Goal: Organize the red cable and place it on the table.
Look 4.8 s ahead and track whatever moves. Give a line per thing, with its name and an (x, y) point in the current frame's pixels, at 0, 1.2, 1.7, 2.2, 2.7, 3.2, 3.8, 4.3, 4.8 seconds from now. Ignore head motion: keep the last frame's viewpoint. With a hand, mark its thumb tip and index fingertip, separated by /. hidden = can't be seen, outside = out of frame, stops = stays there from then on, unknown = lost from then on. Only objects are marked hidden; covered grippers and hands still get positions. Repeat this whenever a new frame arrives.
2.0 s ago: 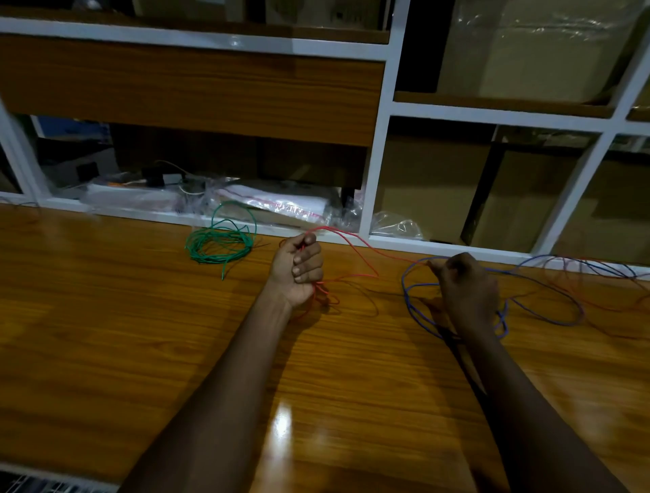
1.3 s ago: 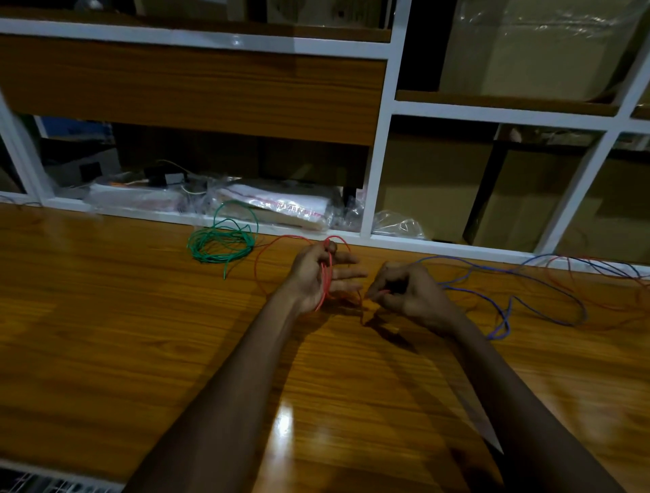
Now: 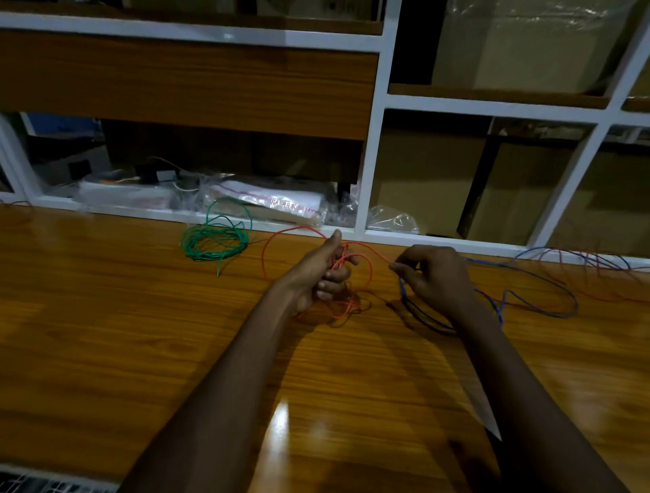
red cable: (340, 274) (313, 266) (331, 274) (350, 291) (313, 267) (330, 276) (345, 273) (351, 284) (318, 262)
left hand: (343, 236)/(356, 263) (306, 229)/(318, 227) (331, 242)/(336, 248) (349, 242)/(344, 256) (288, 226)/(301, 234) (337, 241)/(347, 258) (352, 243)/(354, 265) (351, 242)/(348, 258) (291, 223)/(301, 234)
right hand: (391, 263)/(395, 268) (377, 315)/(371, 311) (399, 262)/(405, 273) (394, 252)/(402, 263) (441, 261)/(442, 265) (359, 268)/(380, 278) (402, 246)/(407, 252) (405, 245)/(413, 257) (430, 272)/(453, 291)

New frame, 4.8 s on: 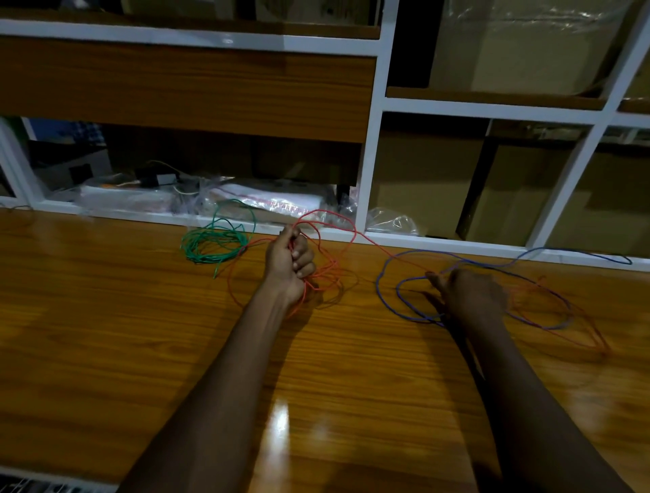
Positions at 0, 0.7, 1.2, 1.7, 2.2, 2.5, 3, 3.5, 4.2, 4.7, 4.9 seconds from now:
red cable: (318, 264) (321, 270) (320, 271) (334, 278) (342, 279) (345, 286) (339, 282) (332, 270) (322, 259) (312, 263) (313, 266)
left hand: (291, 226)/(300, 236) (315, 232)/(326, 232) (311, 229)/(327, 234) (333, 240)/(341, 251) (346, 239)/(353, 262) (348, 254)/(354, 266) (329, 235)/(317, 250) (313, 229)/(309, 246) (300, 228)/(303, 241) (301, 228)/(306, 240) (304, 231)/(314, 242)
right hand: (429, 273)/(452, 292) (348, 289)/(357, 284) (387, 259)/(380, 277) (372, 268)/(394, 269) (377, 263)/(390, 272) (377, 263)/(390, 269) (405, 256)/(427, 270) (458, 250)/(459, 255) (473, 244)/(452, 265) (405, 299)/(403, 296) (378, 312)/(367, 310)

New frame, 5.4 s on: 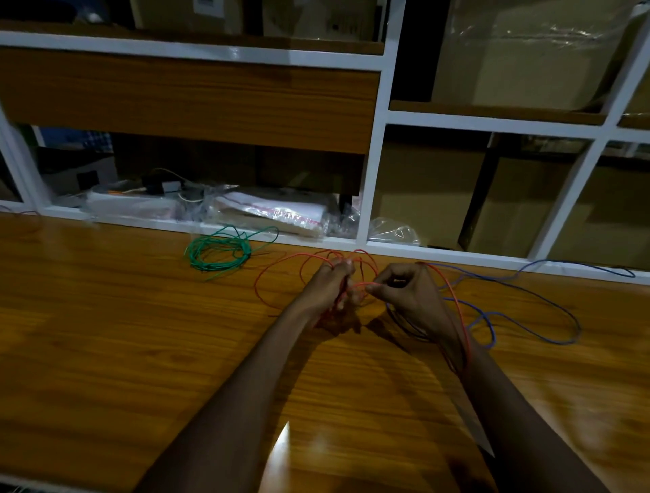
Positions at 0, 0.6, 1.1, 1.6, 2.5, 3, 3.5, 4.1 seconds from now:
red cable: (343, 285) (353, 289) (359, 296) (363, 301) (329, 274) (327, 276) (335, 279) (334, 281)
left hand: (350, 260)/(355, 277) (354, 259)/(351, 273) (356, 262)/(347, 282) (355, 265)/(378, 280) (303, 238)/(314, 246) (308, 242)/(310, 251) (317, 246)/(319, 256) (319, 243)/(320, 257)
right hand: (365, 284)/(371, 289) (397, 292)/(398, 279) (445, 252)/(435, 251) (442, 262)/(433, 251) (415, 297)/(398, 290) (376, 310)/(376, 296) (369, 308)/(379, 308) (357, 306)/(378, 311)

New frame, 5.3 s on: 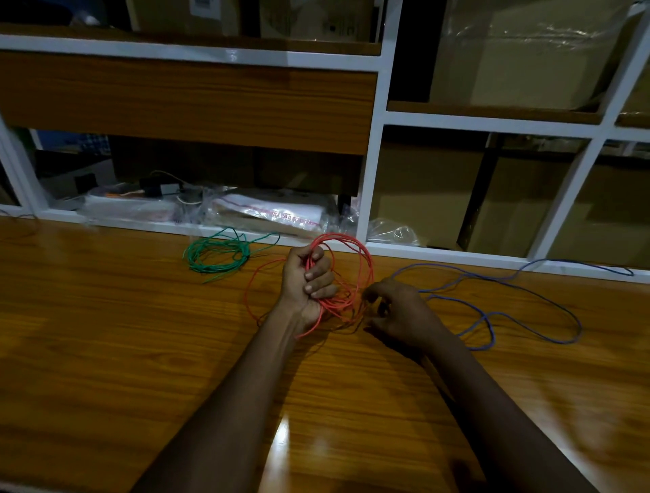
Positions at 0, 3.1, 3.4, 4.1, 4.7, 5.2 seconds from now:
red cable: (336, 285) (429, 491) (410, 342) (377, 321) (382, 305) (381, 311)
right hand: (366, 323)/(362, 300) (403, 344)/(378, 325) (439, 276)/(435, 293) (392, 280)/(379, 263) (408, 277)/(419, 284) (392, 279)/(388, 284)

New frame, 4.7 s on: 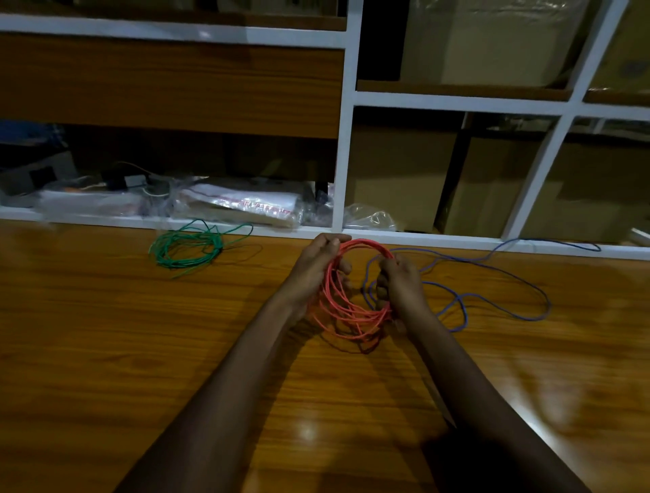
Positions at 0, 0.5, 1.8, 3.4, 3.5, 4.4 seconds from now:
red cable: (354, 293) (353, 299) (358, 309) hidden (351, 316) (336, 316)
left hand: (338, 241)/(350, 242) (322, 252)/(330, 235) (337, 255)/(347, 253) unknown
right hand: (381, 263)/(391, 270) (364, 266)/(360, 272) (378, 252)/(382, 280) unknown

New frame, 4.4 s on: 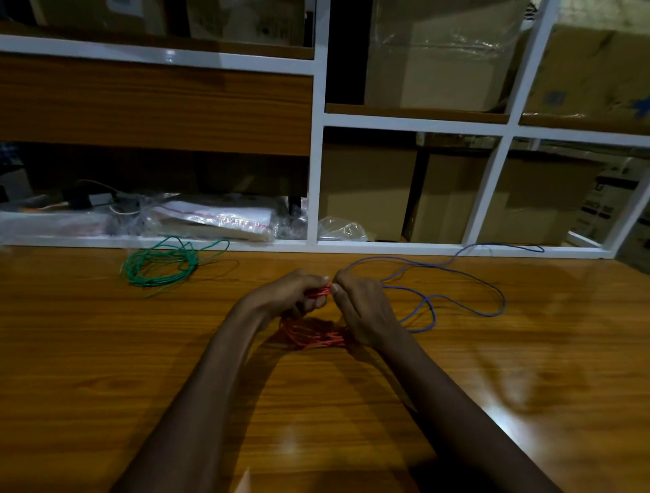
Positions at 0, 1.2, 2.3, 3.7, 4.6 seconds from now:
red cable: (317, 322) (537, 334) (458, 239) (286, 278) (292, 275)
black twist tie: hidden outside (506, 245) (301, 298) (303, 275)
left hand: (330, 274)/(320, 303) (574, 335)/(562, 343) (469, 244)/(474, 240) (288, 277)/(284, 290) (291, 268)/(287, 278)
right hand: (331, 280)/(339, 294) (619, 322)/(613, 322) (512, 263)/(507, 264) (311, 300)/(308, 300) (306, 281)/(308, 278)

